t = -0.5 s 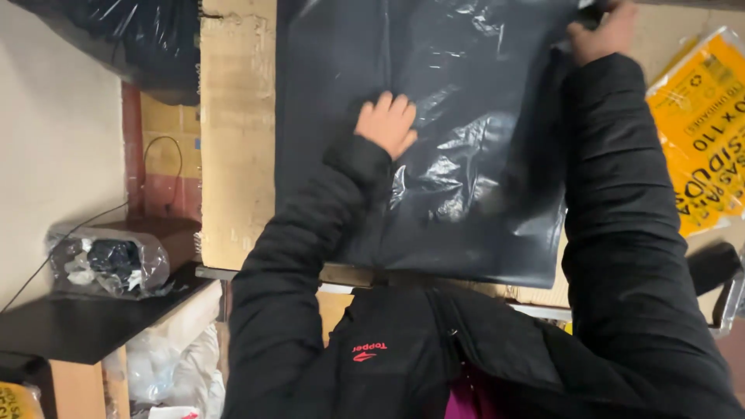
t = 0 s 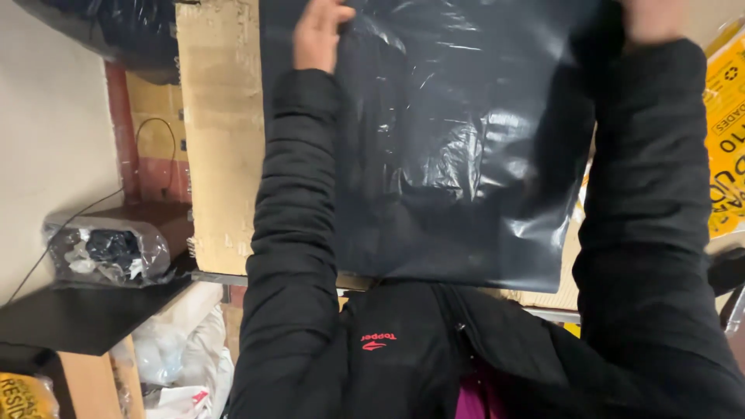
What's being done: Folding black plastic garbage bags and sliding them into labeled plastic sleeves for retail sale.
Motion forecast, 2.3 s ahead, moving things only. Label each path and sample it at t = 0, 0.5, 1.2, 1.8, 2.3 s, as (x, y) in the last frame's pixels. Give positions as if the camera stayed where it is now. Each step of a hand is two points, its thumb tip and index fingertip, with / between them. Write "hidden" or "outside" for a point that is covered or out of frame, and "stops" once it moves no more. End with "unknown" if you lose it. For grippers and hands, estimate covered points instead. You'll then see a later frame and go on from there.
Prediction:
black plastic garbage bag: (448, 145) (436, 151) (459, 127) (472, 142) (474, 144)
left hand: (335, 6)/(345, 2) (277, 48)/(263, 31) (313, 25)/(312, 12) (415, 168)/(409, 143) (371, 199)/(372, 158)
right hand: (626, 6)/outside (633, 81)/(614, 67) unknown

